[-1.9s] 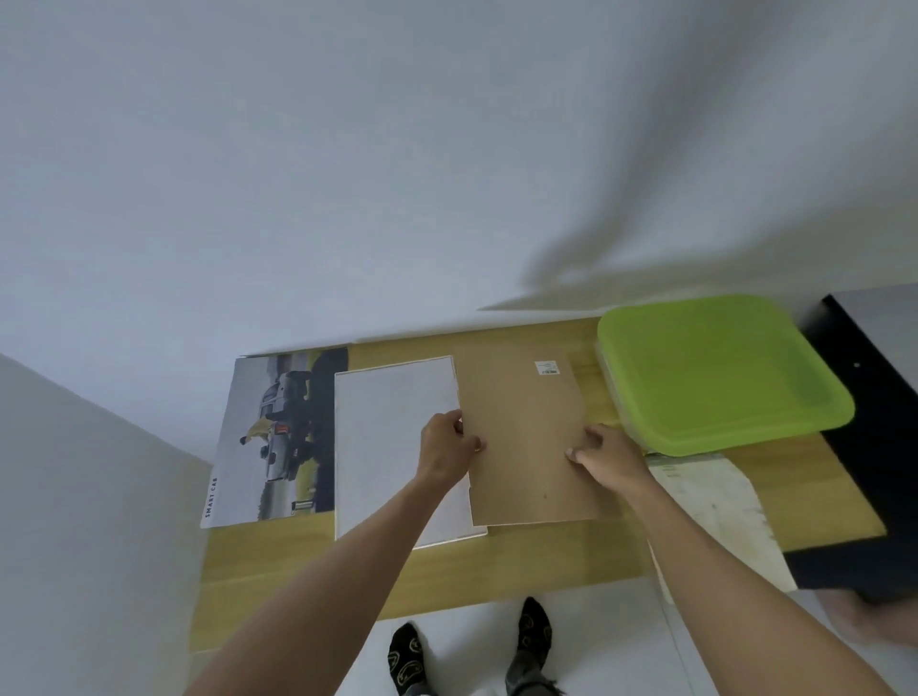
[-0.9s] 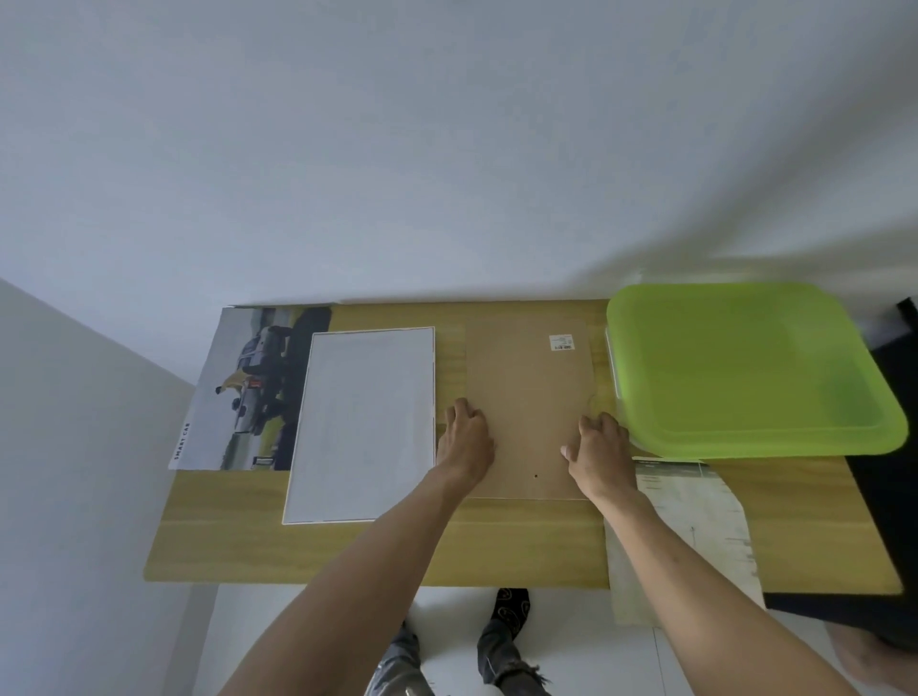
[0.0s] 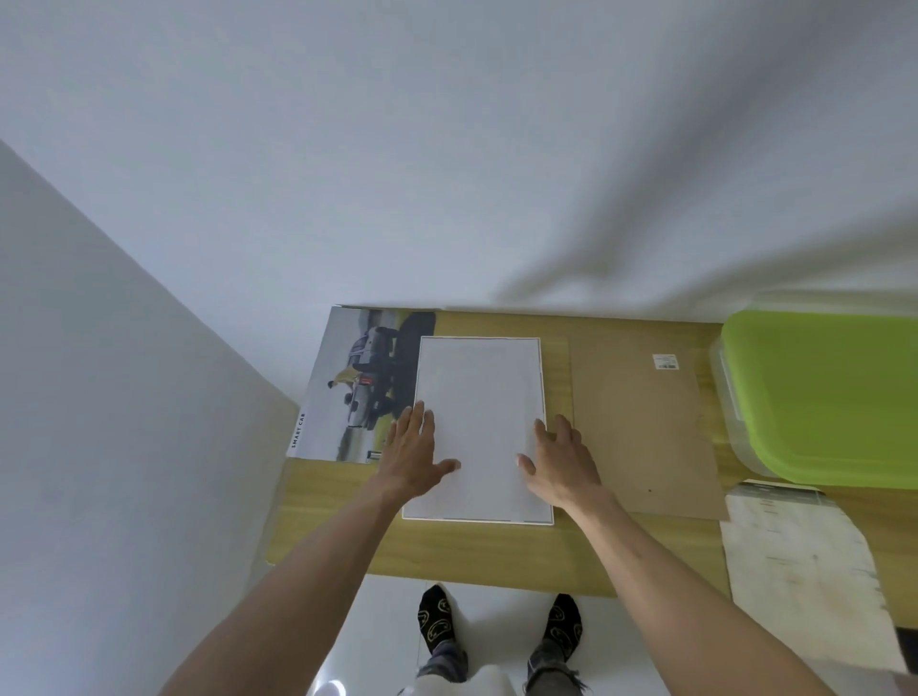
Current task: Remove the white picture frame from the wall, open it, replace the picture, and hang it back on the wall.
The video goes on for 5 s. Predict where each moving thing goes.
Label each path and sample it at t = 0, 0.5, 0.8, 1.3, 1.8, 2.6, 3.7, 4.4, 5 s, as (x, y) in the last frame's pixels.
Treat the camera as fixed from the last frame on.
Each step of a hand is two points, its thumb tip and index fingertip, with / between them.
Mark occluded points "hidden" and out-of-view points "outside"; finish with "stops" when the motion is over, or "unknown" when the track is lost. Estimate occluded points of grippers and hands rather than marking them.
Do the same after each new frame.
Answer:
white paper sheet: (479, 428) (478, 426) (479, 427) (484, 419) (536, 433) (731, 573) (804, 550) (805, 523) (805, 523)
left hand: (456, 457)/(423, 405) (447, 461)/(424, 410) (428, 449)/(422, 417) (431, 436)/(414, 425) (474, 482)/(461, 450) (661, 553)/(651, 537) (797, 575)/(780, 528) (736, 525)/(718, 495) (429, 436)/(415, 420)
right hand: (522, 453)/(541, 421) (497, 443)/(517, 429) (508, 436)/(536, 415) (507, 440)/(520, 420) (595, 460)/(592, 430) (878, 592)/(864, 582) outside (824, 537)/(835, 514) (486, 444)/(491, 421)

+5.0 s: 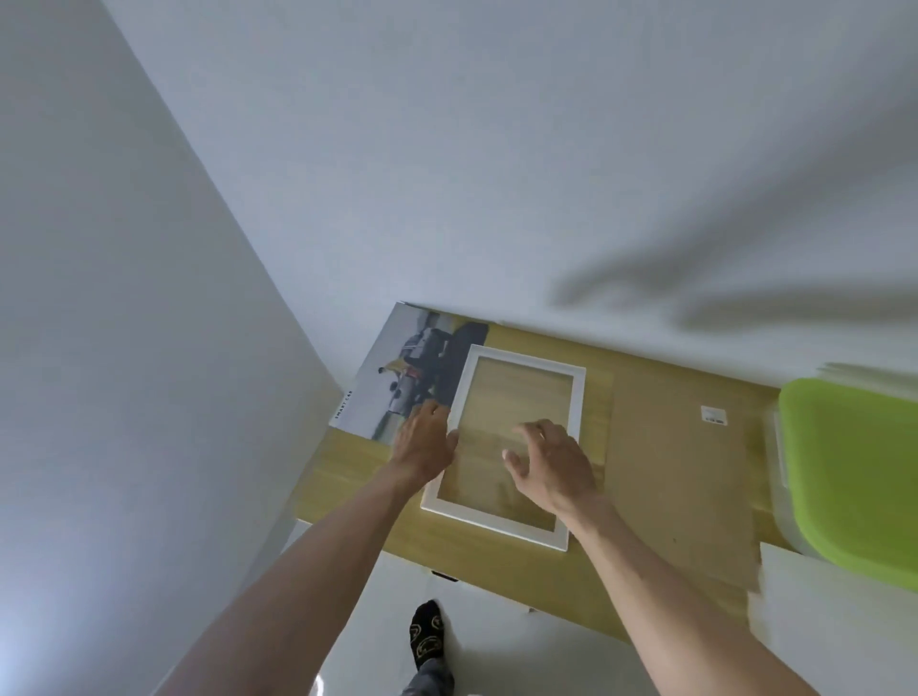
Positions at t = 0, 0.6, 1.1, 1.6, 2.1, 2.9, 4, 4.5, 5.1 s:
gray pickup truck poster: (409, 373) (413, 376) (405, 355) (461, 328) (538, 412) (504, 449) (504, 439) stops
left hand: (456, 430)/(446, 414) (344, 408)/(338, 400) (338, 382)/(339, 371) (419, 394)/(428, 381) (499, 393)/(475, 388) (451, 438)/(443, 439) (437, 430)/(452, 410) (438, 425)/(451, 408) (623, 488)/(608, 454)
right hand: (508, 448)/(518, 428) (405, 440)/(411, 428) (385, 383)/(398, 369) (432, 333)/(458, 321) (582, 407)/(576, 357) (546, 467)/(550, 447) (534, 454)/(546, 437) (552, 457)/(558, 433) (719, 513)/(735, 491)

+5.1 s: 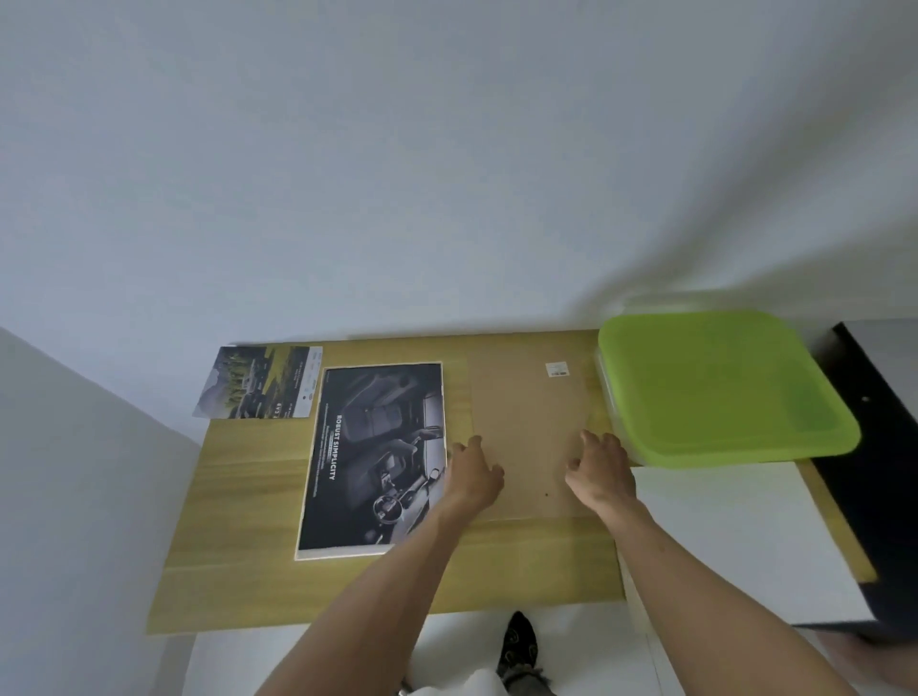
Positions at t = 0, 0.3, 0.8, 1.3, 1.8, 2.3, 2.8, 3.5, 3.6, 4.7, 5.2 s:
large brown backing board: (531, 432) (538, 433) (434, 403) (382, 442) (389, 453) (386, 463) (387, 463) (385, 458) (387, 457) (520, 337) hidden
large white picture frame: (376, 456) (376, 456) (376, 456) (376, 456) (376, 456) (376, 456) (376, 456) (381, 457) (382, 456) (501, 361) (722, 336)
gray pickup truck poster: (376, 456) (376, 456) (376, 456) (376, 456) hidden hidden hidden hidden hidden hidden (727, 339)
left hand: (494, 468)/(477, 439) (507, 460)/(480, 452) (375, 449)/(370, 421) (303, 501)/(310, 457) (311, 515)/(319, 493) (312, 506)/(314, 468) (321, 499)/(338, 403) (352, 482)/(333, 406) (347, 462)/(320, 424) (487, 390)/(500, 394) (663, 297)/(614, 230)
right hand: (577, 460)/(587, 434) (577, 454)/(592, 435) (483, 451)/(496, 414) (424, 491)/(441, 447) (433, 505)/(446, 458) (436, 491)/(432, 455) (429, 502)/(420, 410) (428, 492)/(426, 417) (428, 491)/(433, 428) (508, 282)/(532, 297) (897, 180)/(890, 138)

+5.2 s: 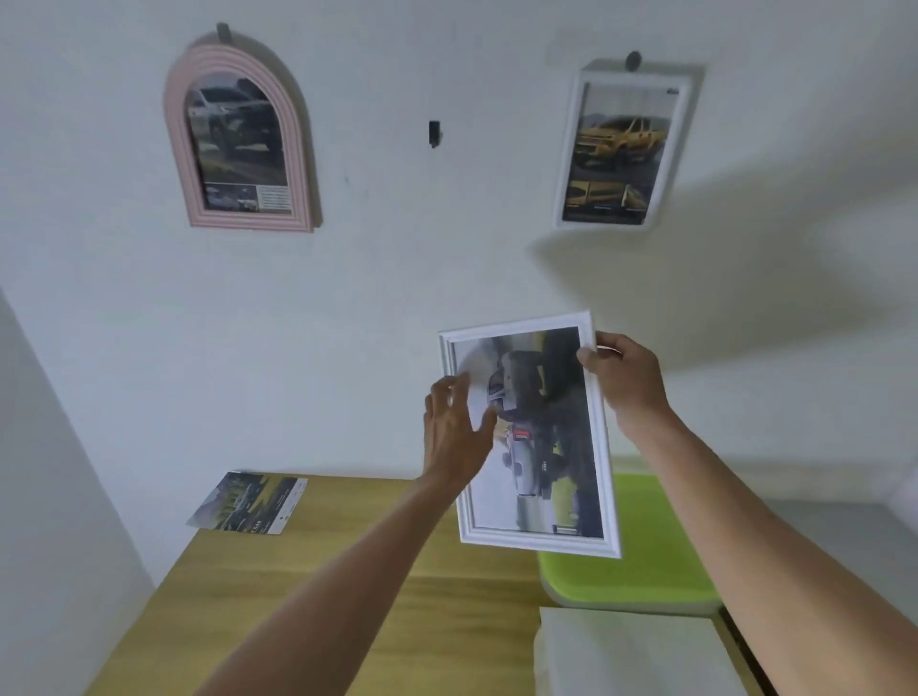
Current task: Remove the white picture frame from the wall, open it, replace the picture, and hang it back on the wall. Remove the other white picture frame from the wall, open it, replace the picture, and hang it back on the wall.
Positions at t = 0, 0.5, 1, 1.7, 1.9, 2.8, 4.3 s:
large white picture frame: (528, 433) (475, 329) (436, 256) (427, 240) stops
gray pickup truck poster: (528, 433) (475, 328) (434, 255) (425, 240) stops
left hand: (493, 409)/(469, 374) (408, 277)/(399, 254) (370, 198)/(364, 179) (373, 194)/(362, 167) (372, 192)/(361, 172) (384, 180)/(350, 138) (568, 164)/(560, 154)
right hand: (581, 355)/(581, 339) (538, 257)/(557, 235) (496, 205)/(514, 166) (484, 199)/(502, 169) (485, 197)/(498, 172) (528, 186)/(542, 161) (662, 170)/(671, 159)

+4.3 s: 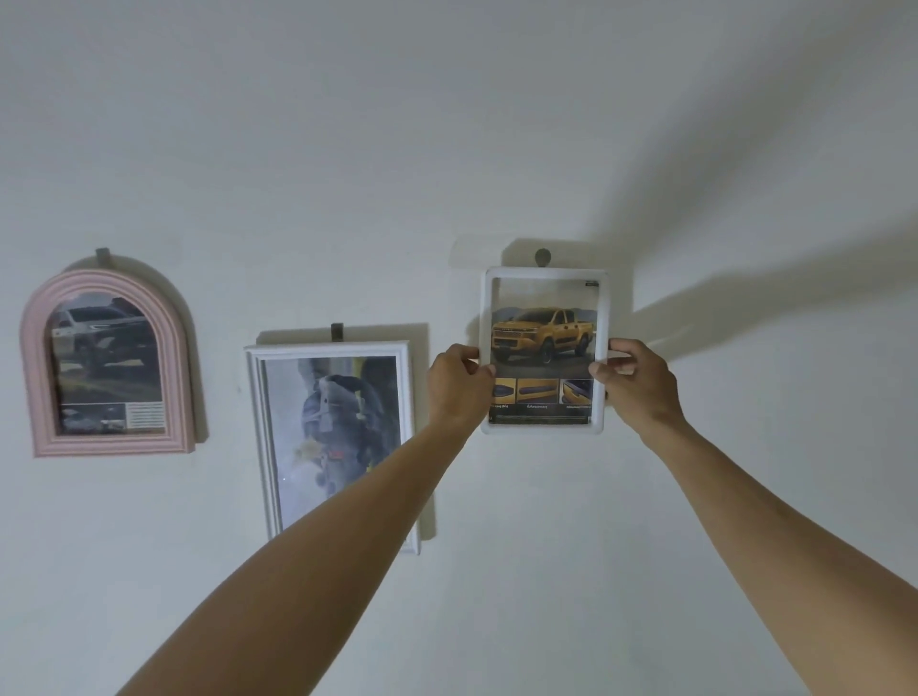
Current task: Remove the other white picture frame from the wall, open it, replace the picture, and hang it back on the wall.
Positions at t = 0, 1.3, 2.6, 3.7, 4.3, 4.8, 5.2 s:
small white rounded picture frame: (544, 350) outside outside outside outside outside outside
yellow pickup truck picture: (544, 350) outside hidden hidden hidden hidden hidden
left hand: (486, 364)/(477, 352) outside outside outside outside outside outside
right hand: (595, 363)/(603, 348) outside outside outside outside outside outside

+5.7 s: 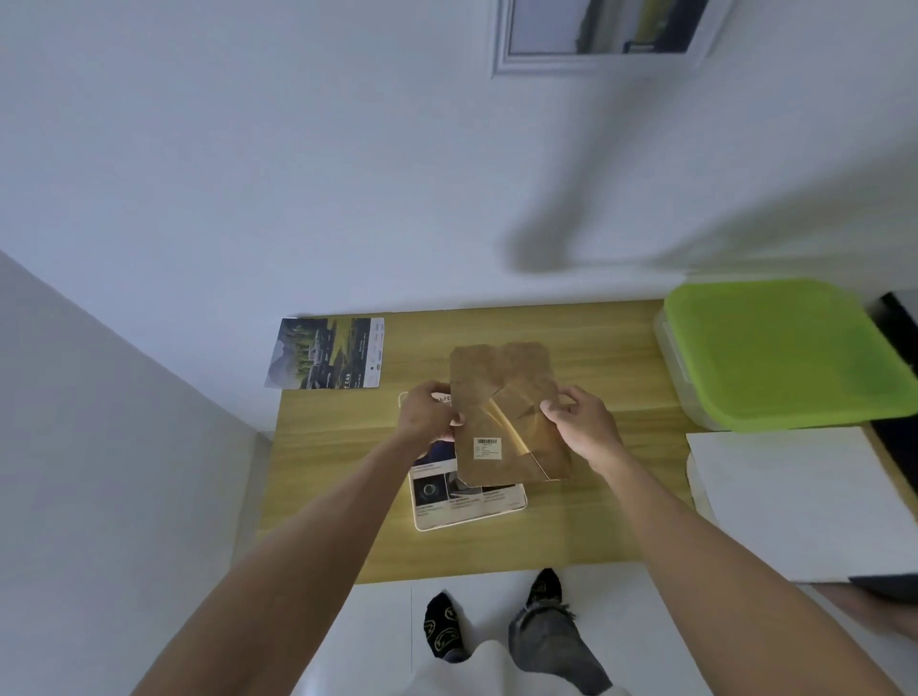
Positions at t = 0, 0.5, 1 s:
small brown backing with stand: (508, 413) (594, 386) (609, 380)
left hand: (457, 425)/(456, 397) (579, 425)/(555, 383) (591, 417)/(576, 388)
right hand: (547, 404)/(548, 390) (630, 396)/(627, 393) (637, 405)/(638, 394)

